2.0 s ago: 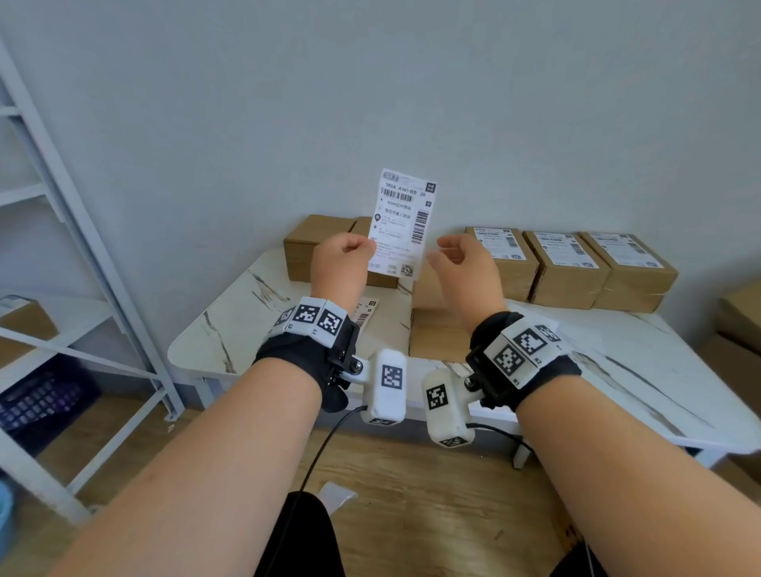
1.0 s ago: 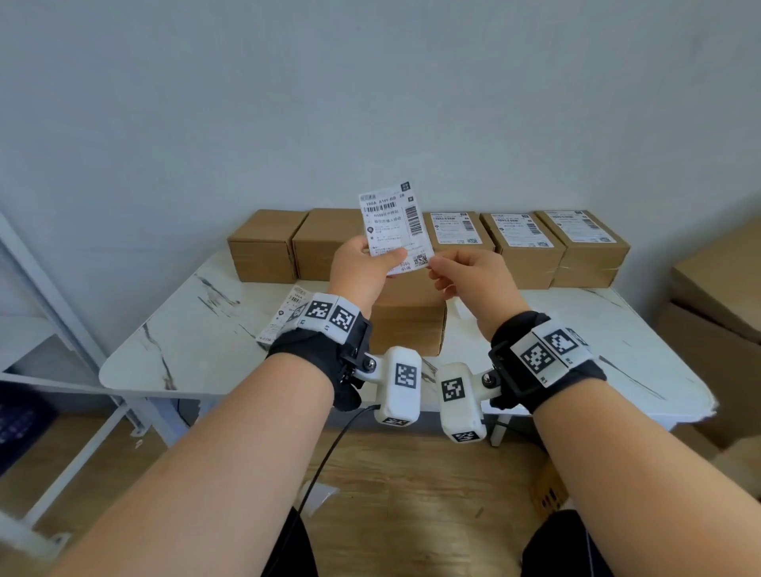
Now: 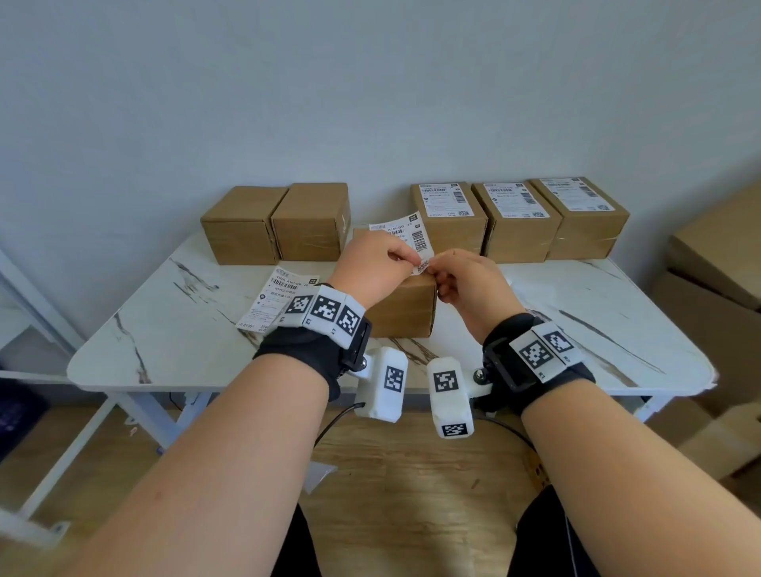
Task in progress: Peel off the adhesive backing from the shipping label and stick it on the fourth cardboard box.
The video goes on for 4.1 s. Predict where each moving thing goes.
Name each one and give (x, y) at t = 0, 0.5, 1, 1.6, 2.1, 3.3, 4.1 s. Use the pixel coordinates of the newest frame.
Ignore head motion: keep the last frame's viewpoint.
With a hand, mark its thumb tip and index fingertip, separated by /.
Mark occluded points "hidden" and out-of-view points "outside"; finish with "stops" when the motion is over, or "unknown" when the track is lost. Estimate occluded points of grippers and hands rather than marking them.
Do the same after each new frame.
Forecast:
left hand: (409, 258)/(425, 259) (417, 265)/(423, 258) (424, 257)/(423, 258) (422, 253)/(420, 257) (414, 254)/(408, 264) (425, 258)/(423, 261) (393, 227)/(400, 247)
right hand: (432, 270)/(428, 273) (430, 266)/(432, 272) (434, 264)/(434, 273) (436, 265)/(432, 270) (436, 267)/(430, 271) (430, 264)/(427, 270) (444, 263)/(442, 266)

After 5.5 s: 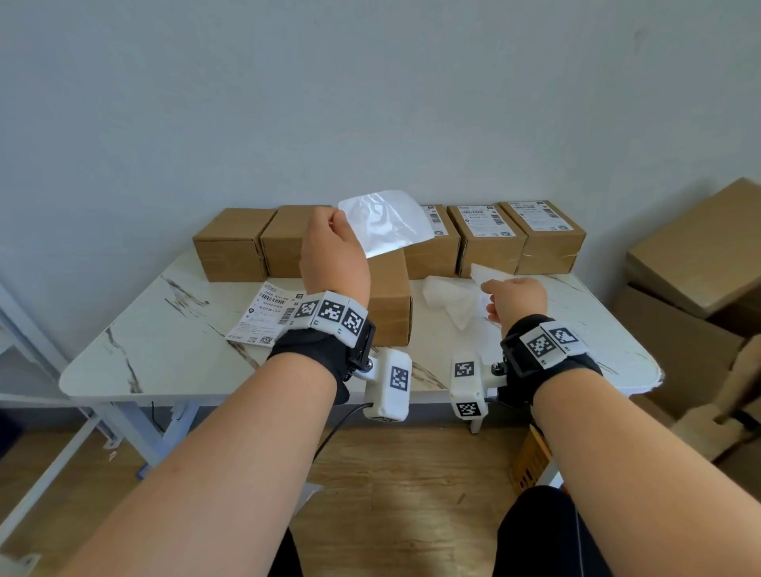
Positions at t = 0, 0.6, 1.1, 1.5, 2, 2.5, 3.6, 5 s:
white printed shipping label: (385, 221) (401, 229) (414, 211) (416, 228) (387, 226) (368, 240) (368, 257) (369, 265)
translucent white backing sheet: (458, 296) (435, 297) (435, 297) (435, 297) (435, 297) (435, 297) hidden hidden
left hand: (334, 211)/(344, 223) (369, 205)/(360, 223) (396, 237)/(368, 239) (377, 222)/(372, 226) (360, 228)/(364, 230) (346, 244)/(346, 243) (348, 259)/(327, 238) (351, 261)/(362, 264)
right hand: (488, 288)/(496, 286) (430, 200)/(418, 233) (440, 226)/(440, 233) (444, 230)/(437, 239) (419, 233)/(422, 232) (395, 253)/(402, 262) (392, 267)/(395, 272) (398, 268)/(378, 272)

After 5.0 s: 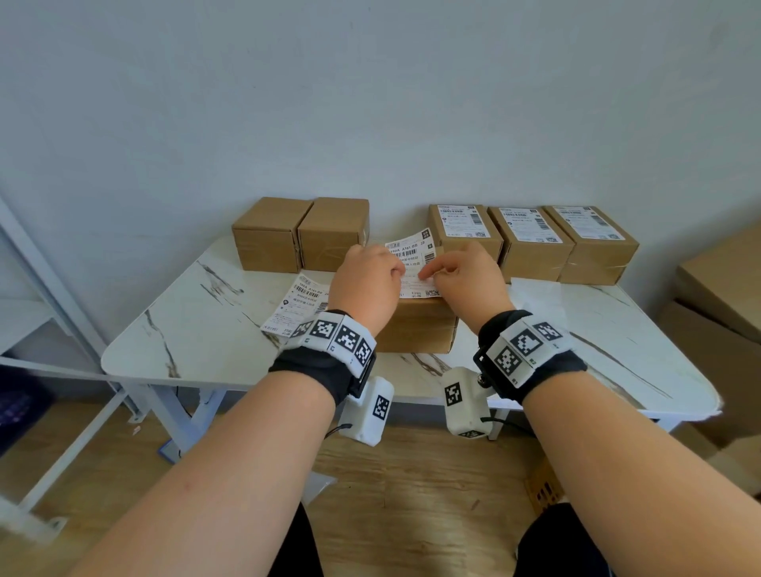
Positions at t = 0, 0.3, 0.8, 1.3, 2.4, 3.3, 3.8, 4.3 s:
white printed shipping label: (411, 264) (414, 268) (417, 275) (418, 274) (413, 273) (401, 245) (401, 223) (403, 214)
small brown cardboard box: (415, 306) (415, 306) (415, 306) (415, 306) (417, 307) (403, 270) (402, 242) (403, 230)
left hand: (394, 259)/(404, 263) (391, 265)/(411, 259) (400, 269)/(408, 247) (401, 263)/(407, 247) (402, 279)/(395, 261) (391, 264)/(384, 243) (383, 240)/(388, 228) (388, 231)/(388, 207)
right hand: (442, 269)/(420, 272) (440, 265)/(422, 260) (433, 253)/(411, 249) (429, 259)/(421, 249) (443, 286)/(430, 265) (427, 260)/(440, 254) (431, 239)/(431, 237) (430, 234)/(428, 241)

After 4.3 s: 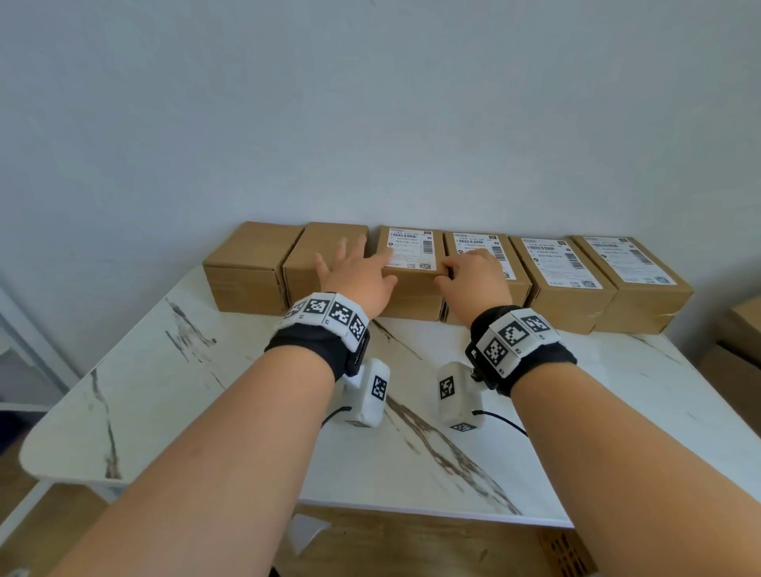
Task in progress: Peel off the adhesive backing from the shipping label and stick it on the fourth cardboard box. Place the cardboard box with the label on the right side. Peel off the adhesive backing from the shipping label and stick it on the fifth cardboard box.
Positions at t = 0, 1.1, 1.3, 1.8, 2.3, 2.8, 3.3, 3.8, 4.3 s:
small brown cardboard box: (320, 258) (332, 278) (327, 273) (345, 261) (412, 352) (420, 372) stops
white printed shipping label: (277, 378) (277, 378) (277, 378) (277, 378) (277, 378) (277, 378) (279, 378) (290, 327) (382, 270)
left hand: (392, 271)/(392, 241) (286, 265)/(283, 274) (277, 267)/(282, 279) (301, 248)/(288, 250) (377, 347)/(372, 365) (272, 355)/(285, 352) (268, 399)/(251, 381) (262, 324)/(270, 329) (360, 297)/(355, 293)
right hand: (443, 276)/(440, 285) (348, 275)/(352, 294) (349, 278)/(350, 294) (378, 252)/(389, 273) (441, 339)/(463, 344) (417, 324)/(421, 306) (371, 330)/(361, 335) (386, 321)/(372, 320) (430, 324)/(424, 333)

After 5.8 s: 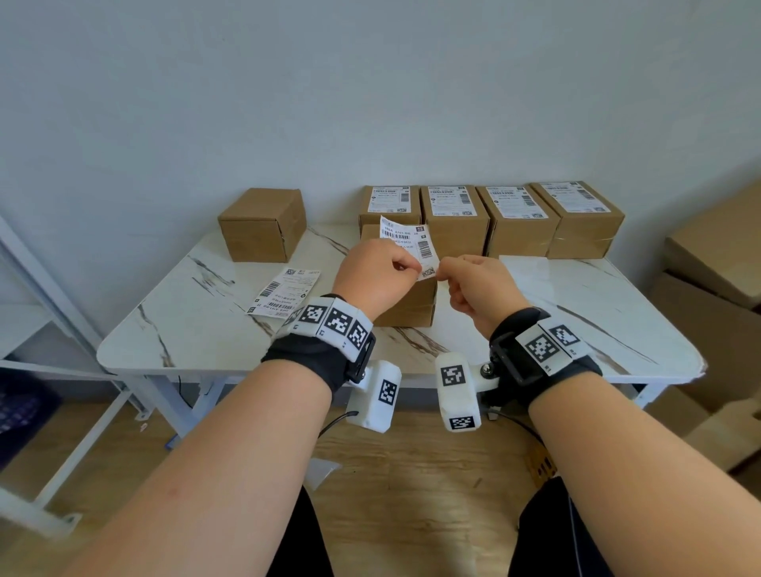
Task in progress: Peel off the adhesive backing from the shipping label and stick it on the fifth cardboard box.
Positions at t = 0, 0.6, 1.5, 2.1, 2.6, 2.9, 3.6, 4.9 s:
white printed shipping label: (409, 247) (406, 244) (406, 245) (407, 243) (407, 244) (407, 244) (413, 234) (402, 194)
translucent white backing sheet: hidden hidden hidden hidden hidden hidden (433, 255) (471, 274)
left hand: (412, 263)/(424, 264) (421, 265)/(423, 267) (420, 267)/(422, 271) (421, 264)/(420, 272) (410, 269)/(408, 283) (423, 265)/(420, 276) (389, 228)/(393, 237) (354, 184)/(359, 186)
right hand: (439, 274)/(453, 276) (437, 270)/(436, 267) (434, 267)/(429, 272) (434, 268)/(438, 265) (431, 265)/(429, 272) (432, 267)/(430, 276) (452, 261)/(453, 263) (517, 253)/(506, 249)

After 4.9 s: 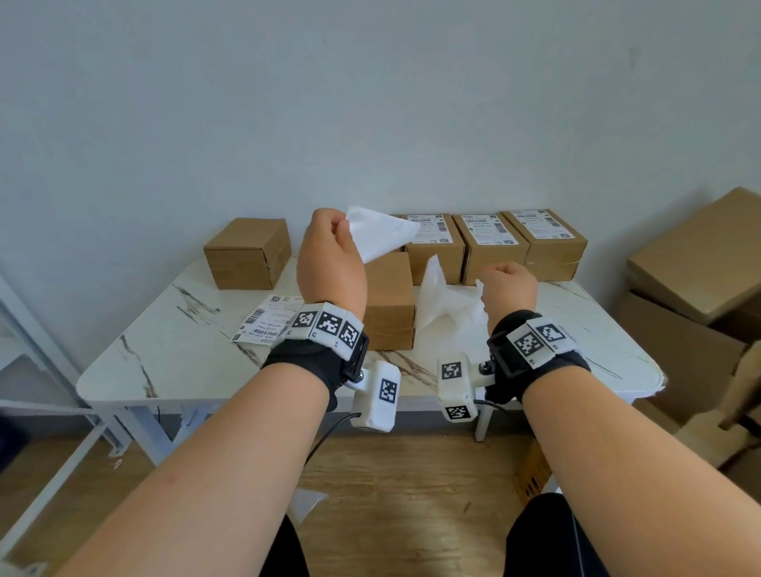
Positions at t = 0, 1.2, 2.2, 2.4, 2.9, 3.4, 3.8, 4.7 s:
white printed shipping label: (377, 232) (419, 231) (375, 263) (374, 264) (376, 266) (374, 267) (376, 271) (373, 274)
translucent white backing sheet: (446, 300) (408, 314) (408, 314) (408, 314) (408, 314) hidden hidden hidden
left hand: (336, 218)/(341, 219) (382, 257)/(382, 254) (356, 269)/(350, 292) (356, 270)/(350, 288) (358, 275)/(352, 294) (355, 277)/(347, 293) (358, 277)/(355, 278) (361, 275)/(373, 262)
right hand: (489, 278)/(480, 275) (440, 249)/(440, 255) (393, 263)/(396, 275) (392, 266)/(397, 278) (392, 269)/(397, 277) (392, 272)/(396, 278) (396, 271)/(408, 261) (389, 265)/(375, 260)

